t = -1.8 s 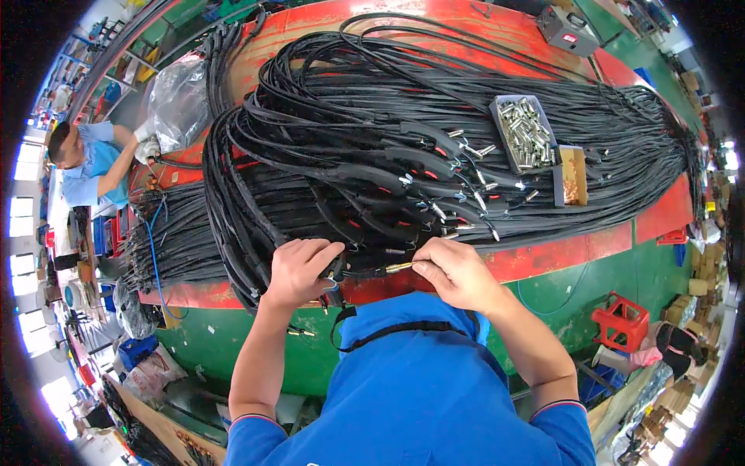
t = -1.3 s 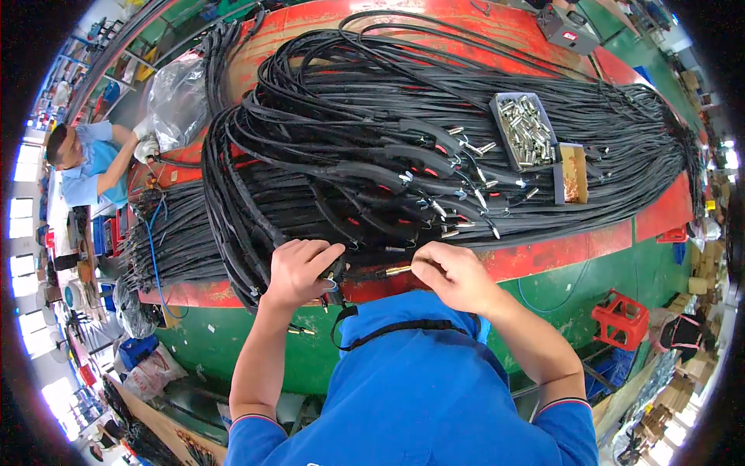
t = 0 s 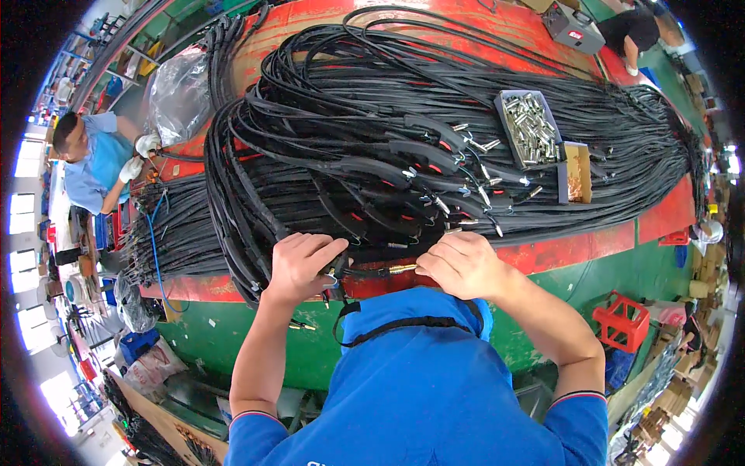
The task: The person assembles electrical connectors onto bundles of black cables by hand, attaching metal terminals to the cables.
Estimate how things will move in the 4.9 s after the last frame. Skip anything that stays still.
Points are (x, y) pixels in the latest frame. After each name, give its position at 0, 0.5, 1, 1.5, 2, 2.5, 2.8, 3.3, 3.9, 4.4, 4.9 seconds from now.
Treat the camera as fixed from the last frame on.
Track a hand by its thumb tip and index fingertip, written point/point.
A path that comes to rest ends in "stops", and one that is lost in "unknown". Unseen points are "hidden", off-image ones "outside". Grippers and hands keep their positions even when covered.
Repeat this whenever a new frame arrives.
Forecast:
black welding torch with cable: (327, 261) (328, 262) (329, 258) (327, 261) (329, 263) (342, 254) (350, 242) (352, 232) (361, 253) (347, 246) (348, 246)
small copper contact tip: (414, 267) (414, 268) (414, 262) (414, 265) (410, 268) (420, 247) (413, 238) (413, 225) (450, 253) (439, 241) (444, 242)
silver metal nozzle: hidden hidden hidden hidden hidden hidden hidden hidden (506, 191) (479, 223) (462, 236)
left hand: (336, 276)/(347, 243) (338, 264)/(348, 243) (340, 265)/(347, 240) (340, 267)/(350, 241) (340, 272)/(354, 243) (354, 261)/(367, 234) (353, 252)/(363, 227) (361, 240)/(366, 216) (371, 260)/(390, 231) (360, 253)/(371, 226) (371, 254)/(372, 225)
right hand: (426, 270)/(432, 262) (419, 264)/(425, 274) (425, 268)/(427, 258) (427, 272)/(433, 266) (420, 272)/(423, 270) (522, 143)/(523, 143) (520, 113)/(521, 110) (523, 112)/(522, 109) (513, 190)/(509, 178) (501, 212)/(486, 212) (483, 228)/(471, 223)

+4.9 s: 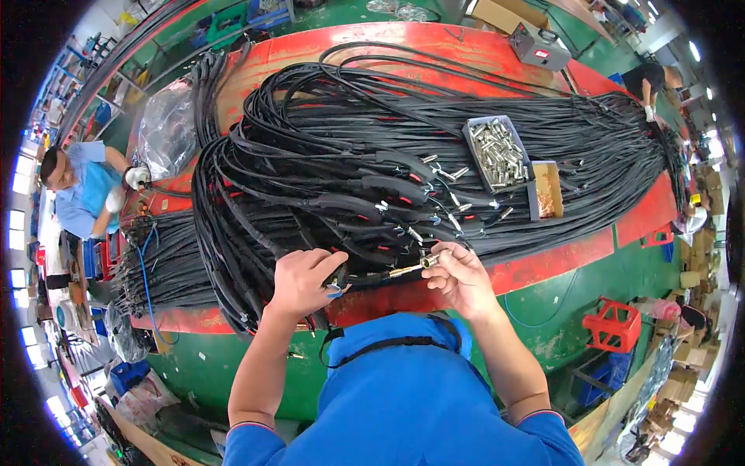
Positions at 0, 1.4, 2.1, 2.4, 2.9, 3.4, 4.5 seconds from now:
black welding torch with cable: (327, 276) (328, 287) (326, 286) (328, 286) (328, 280) (330, 284) (371, 216)
silver metal nozzle: (431, 261) (402, 287) (397, 288) (398, 290) (404, 280) hidden (428, 222)
left hand: (349, 283)/(347, 256) (336, 289)/(342, 270) (337, 287)/(338, 273) (344, 284)/(340, 274) (340, 286)/(340, 267) (343, 280)/(342, 269) (379, 231)/(380, 211)
right hand: (450, 252)/(439, 248) (402, 296)/(410, 293) (401, 299)/(403, 279) (402, 298)/(404, 283) (406, 236)/(401, 264) (383, 296)/(388, 286) (440, 233)/(436, 223)

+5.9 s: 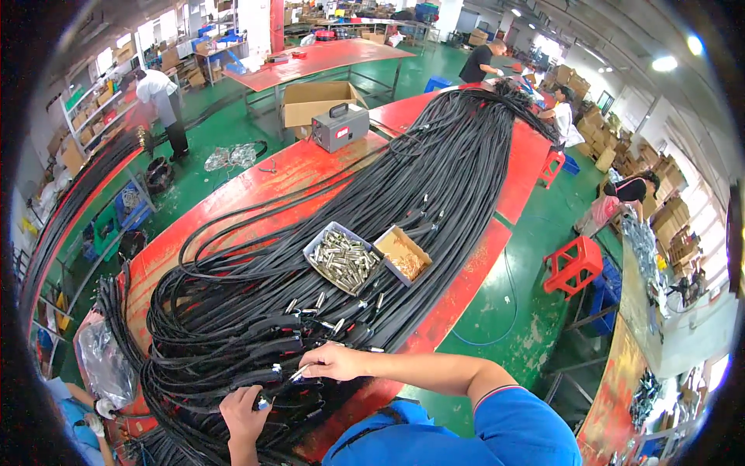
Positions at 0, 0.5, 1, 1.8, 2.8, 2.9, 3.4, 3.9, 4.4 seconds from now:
black welding torch with cable: (258, 397) (266, 387) (269, 399) (256, 373) hidden hidden hidden hidden hidden
silver metal nozzle: (299, 373) (312, 354) (316, 367) hidden hidden hidden hidden hidden hidden
black welding torch with cable: hidden hidden hidden hidden outside (241, 449) (260, 399) (278, 430) (267, 425)
left hand: (273, 405)/(262, 390) (279, 389)/(270, 373) (284, 400)/(273, 385) (275, 372)/(256, 366) (248, 458)/(249, 459) (233, 435)/(238, 437) (244, 385)/(250, 390) (264, 413)/(267, 418) (249, 408)/(254, 412)
right hand: (308, 376)/(305, 372) (361, 336)/(357, 339) (326, 357)/(319, 354) (385, 353)/(382, 357) (331, 402)/(332, 404) (325, 397)/(325, 401) (341, 380)/(337, 384) (411, 269)/(414, 267) (405, 259)/(413, 256)

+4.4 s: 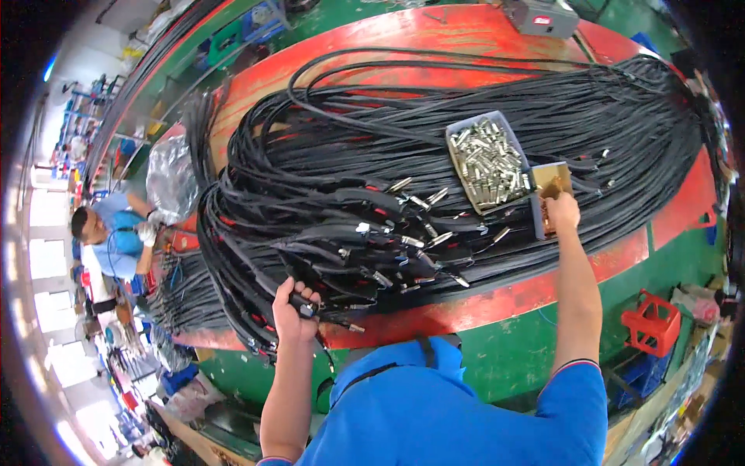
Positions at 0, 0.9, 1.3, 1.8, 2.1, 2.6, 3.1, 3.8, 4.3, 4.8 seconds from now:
black welding torch with cable: (300, 304) (264, 302) (254, 315) (254, 320) (256, 318) stops
small copper contact tip: hidden (354, 323) (328, 344) (321, 346) (325, 344) (333, 344) (336, 342) (333, 341) (337, 339) (331, 343)
left hand: (292, 278)/(295, 284) (252, 283)/(256, 288) (236, 299)/(242, 302) (236, 305)/(243, 307) (239, 304)/(245, 308) (246, 304)/(252, 308) stops
right hand: (553, 199)/(561, 202) (368, 325)/(364, 318) (338, 352)/(333, 341) (331, 353)/(330, 343) (334, 353)/(334, 342) (336, 344)/(346, 339) (339, 346)/(347, 350) (339, 345)/(347, 343) (342, 340)/(347, 339) (336, 344)/(342, 342)

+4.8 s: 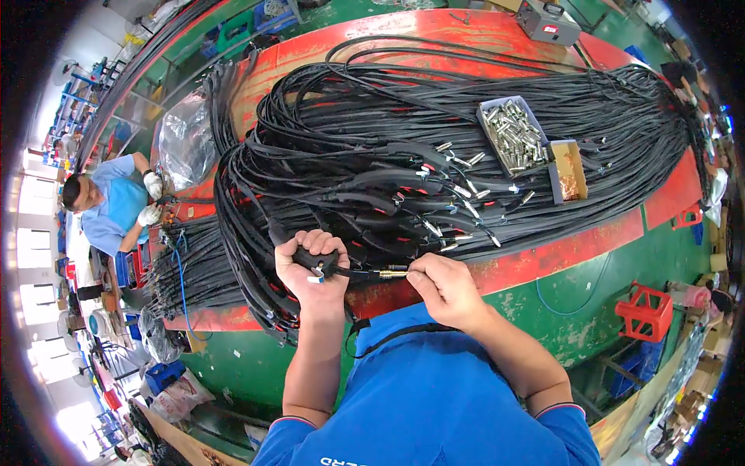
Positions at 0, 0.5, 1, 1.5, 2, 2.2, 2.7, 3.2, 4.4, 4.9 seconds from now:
black welding torch with cable: (313, 259) (316, 260) (314, 262) (312, 262) (313, 263) (312, 264) (301, 264) (291, 269) (308, 268) (313, 260)
small copper contact tip: (406, 274) (407, 278) (405, 280) (406, 280) (404, 283) (401, 287) (393, 284) (373, 297) (401, 294) (396, 277)
left hand: (297, 240)/(303, 245) (301, 241)/(306, 247) (299, 243)/(304, 249) (298, 244)/(302, 249) (297, 243)/(302, 249) (297, 245)/(303, 249) (282, 247)/(288, 251) (270, 254)/(278, 256) (291, 250)/(300, 255) (296, 243)/(306, 245)
right hand: (415, 273)/(417, 273) (414, 271)/(417, 292) (410, 286)/(420, 283) (415, 285)/(419, 276) (411, 290)/(419, 287) (407, 289)/(414, 296) (406, 293)/(408, 283) (381, 303)/(383, 295) (412, 287)/(423, 300) (405, 274)/(404, 286)

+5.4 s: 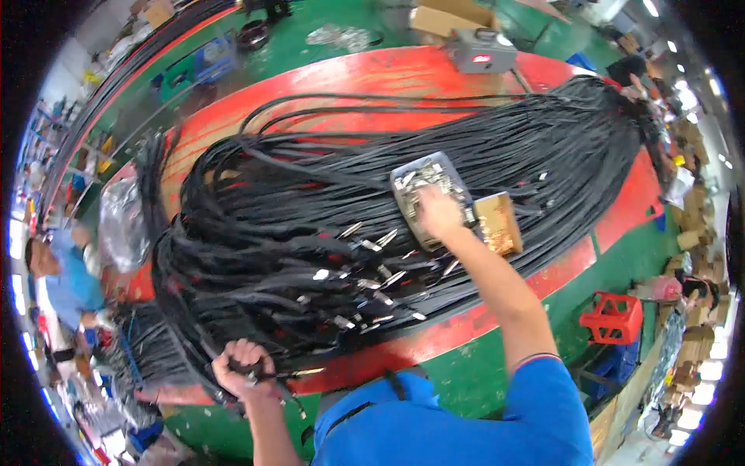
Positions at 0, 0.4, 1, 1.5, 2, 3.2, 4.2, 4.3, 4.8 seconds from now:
silver metal nozzle: hidden hidden (413, 283) (359, 376) (341, 377) (377, 372) (349, 375) (347, 378) (335, 380)
right hand: (425, 209)/(424, 199) (408, 204)/(409, 200) (426, 275)/(412, 265) (365, 382)/(354, 367) (344, 383)/(339, 368) (383, 355)/(373, 374) (349, 385)/(342, 369) (348, 388)/(339, 371) (332, 391)/(325, 373)

